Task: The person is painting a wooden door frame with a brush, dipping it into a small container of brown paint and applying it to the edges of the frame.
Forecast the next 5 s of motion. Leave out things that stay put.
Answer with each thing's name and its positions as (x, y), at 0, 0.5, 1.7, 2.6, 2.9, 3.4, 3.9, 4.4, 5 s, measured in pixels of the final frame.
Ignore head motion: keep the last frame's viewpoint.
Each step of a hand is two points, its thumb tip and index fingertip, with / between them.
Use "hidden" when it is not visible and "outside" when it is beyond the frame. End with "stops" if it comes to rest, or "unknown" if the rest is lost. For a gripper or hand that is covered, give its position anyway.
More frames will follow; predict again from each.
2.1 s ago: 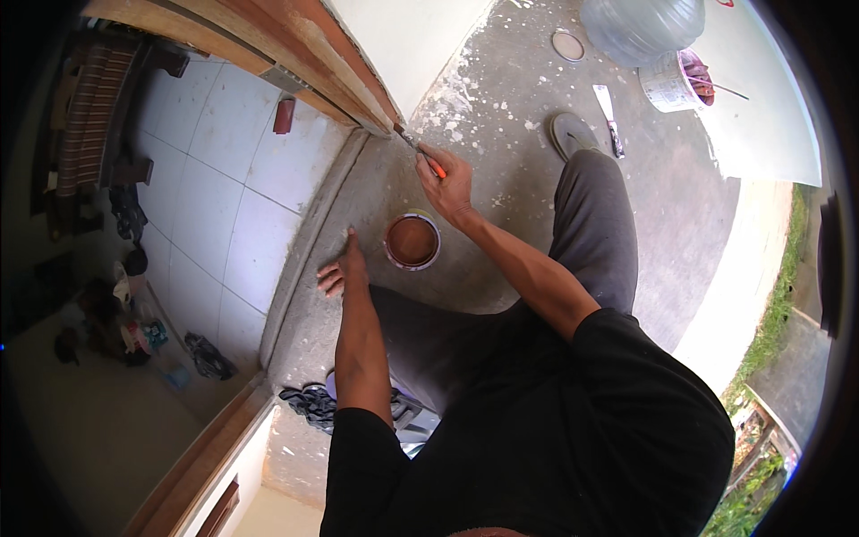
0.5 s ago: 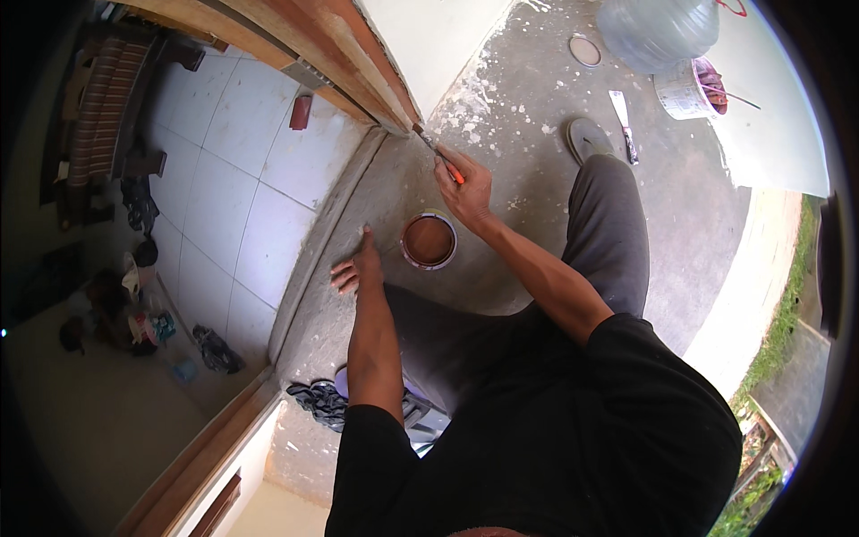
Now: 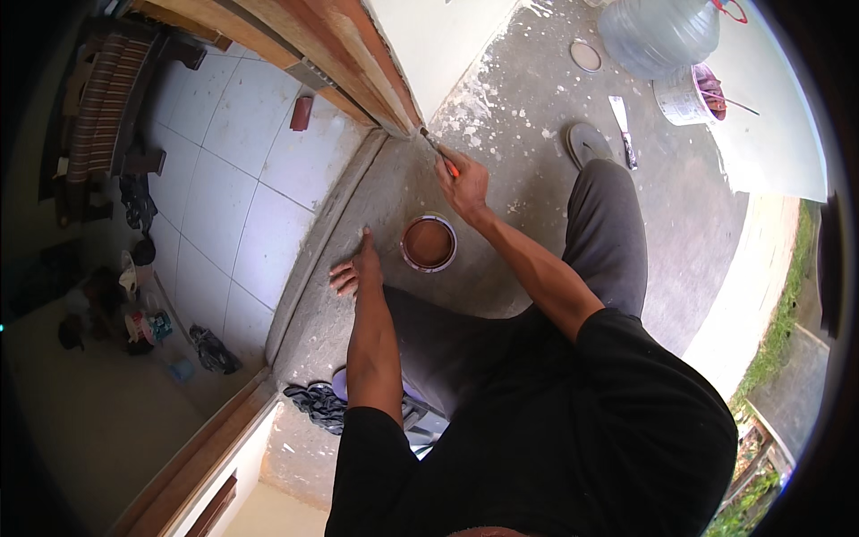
paintbrush with orange handle: (439, 152) (436, 148) (470, 209) (449, 229) (452, 231) (459, 254) (451, 246) (432, 227) (466, 269)
right hand: (440, 160)/(443, 147) (435, 154)/(437, 140) (472, 211)/(470, 202) (446, 233)/(446, 225) (448, 236)/(447, 227) (466, 254)/(454, 251) (458, 250)/(447, 245) (436, 231)/(430, 223) (476, 273)/(462, 269)

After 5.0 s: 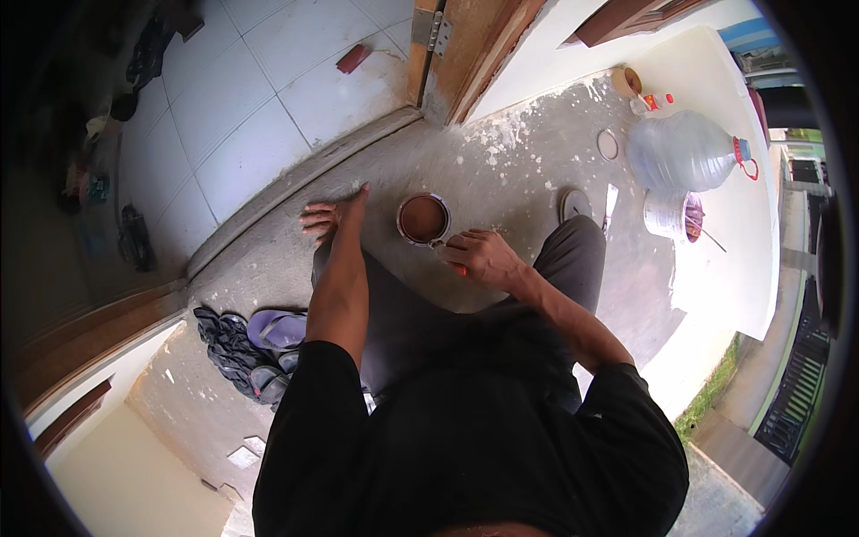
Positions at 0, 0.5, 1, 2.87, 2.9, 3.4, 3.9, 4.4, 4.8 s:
paintbrush with orange handle: (448, 255) (468, 218) (462, 223) (509, 122) (508, 119) (553, 73) (565, 67) (514, 111) (578, 38)
right hand: (455, 262)/(446, 252) (462, 221)/(465, 220) (461, 231)/(463, 221) (513, 134)/(510, 109) (516, 130)/(513, 106) (549, 98)/(562, 73) (558, 80)/(568, 57) (515, 123)/(516, 104) (574, 51)/(578, 27)

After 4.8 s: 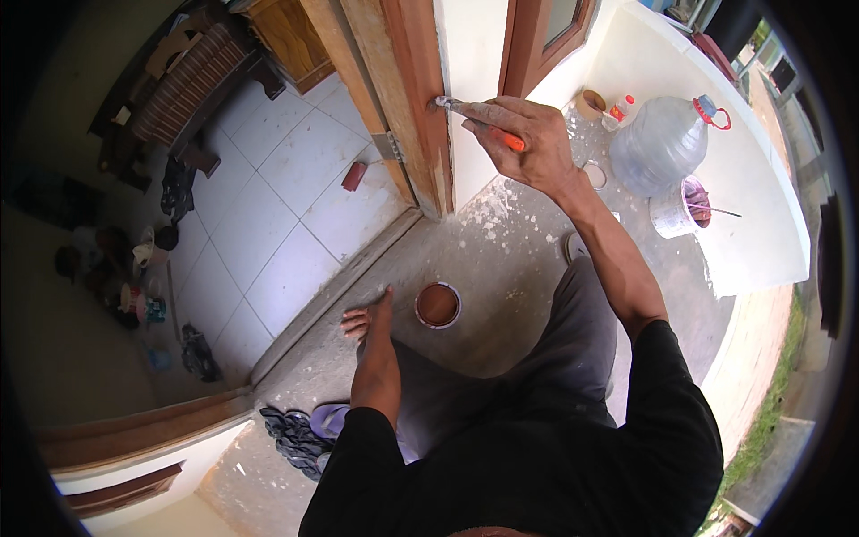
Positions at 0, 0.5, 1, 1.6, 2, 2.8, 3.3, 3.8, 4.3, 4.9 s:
paintbrush with orange handle: (476, 121) (464, 189) (488, 120) (464, 187) (466, 270) (460, 293) (458, 325) (467, 291) (462, 326) (461, 310)
right hand: (479, 133)/(471, 113) (473, 202)/(459, 186) (484, 132)/(477, 115) (472, 195)/(461, 180) (469, 275)/(464, 264) (460, 298)/(460, 293) (466, 329)/(460, 325) (465, 298)/(468, 292) (469, 333)/(464, 326) (467, 317)/(461, 309)

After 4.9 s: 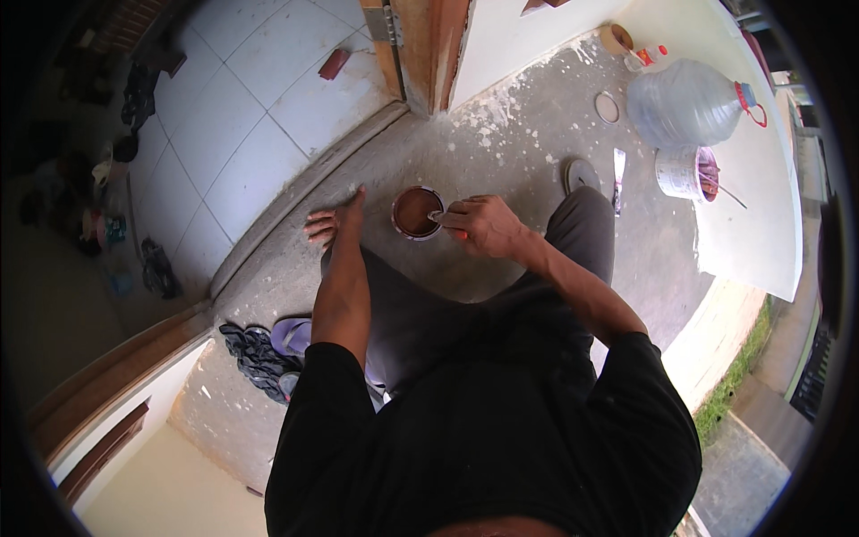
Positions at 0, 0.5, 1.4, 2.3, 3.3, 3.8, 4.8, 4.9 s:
paintbrush with orange handle: (446, 223) (456, 200) (475, 163) (502, 74) (505, 63) (472, 99) (467, 119) (466, 123)
right hand: (452, 231)/(446, 222) (454, 209)/(454, 201) (477, 173)/(475, 160) (497, 90)/(503, 67) (504, 78)/(508, 54) (475, 111)/(471, 93) (469, 125)/(463, 108) (470, 131)/(464, 114)

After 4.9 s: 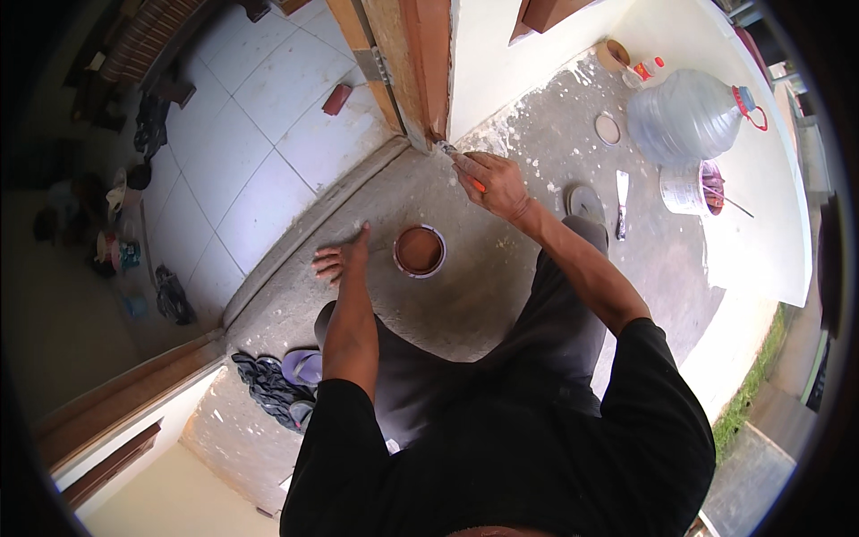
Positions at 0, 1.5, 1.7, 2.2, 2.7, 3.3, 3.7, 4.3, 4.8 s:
paintbrush with orange handle: (458, 162) (436, 231) (430, 233) (426, 257) (431, 246) (442, 241) (452, 235) (443, 254) (439, 242)
left hand: (368, 224)/(314, 256) (373, 232)/(324, 246) (330, 214)/(308, 219) (319, 173)/(302, 176) unknown
right hand: (462, 169)/(454, 153) (434, 239)/(439, 233) (429, 242)/(433, 233) (427, 269)/(432, 262) (433, 254)/(436, 248) (440, 247)/(447, 241) (451, 241)/(456, 236) (437, 257)/(439, 250) (439, 250)/(436, 241)

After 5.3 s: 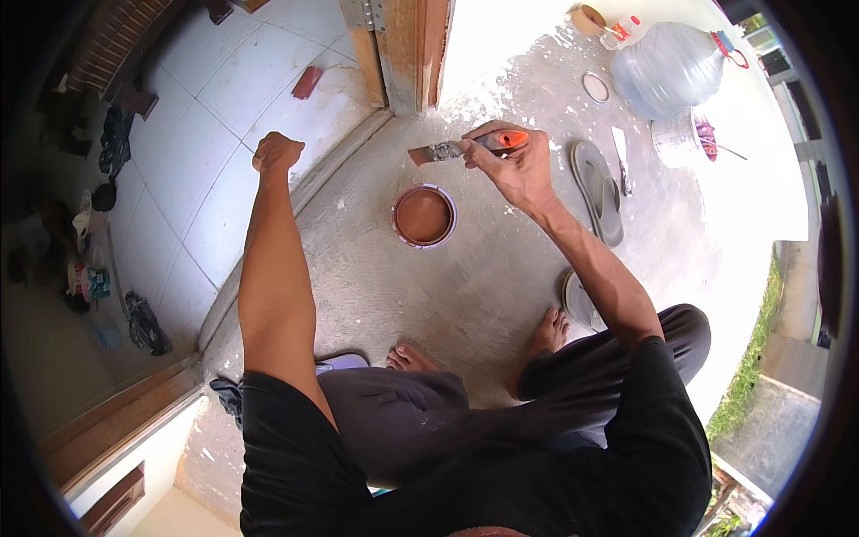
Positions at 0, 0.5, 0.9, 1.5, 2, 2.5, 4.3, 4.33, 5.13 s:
paintbrush with orange handle: (467, 146) (459, 126) (451, 120) (456, 100) (451, 119) (446, 118) (448, 131) stops
left hand: (303, 145)/(276, 149) (270, 172)/(244, 177) stops
right hand: (464, 151)/(467, 147) (464, 124)/(460, 125) (450, 125)/(451, 114) (458, 108)/(460, 91) (451, 127)/(448, 114) (448, 125)/(447, 111) (448, 140)/(446, 128) (446, 140)/(444, 127) (442, 134)/(442, 123)

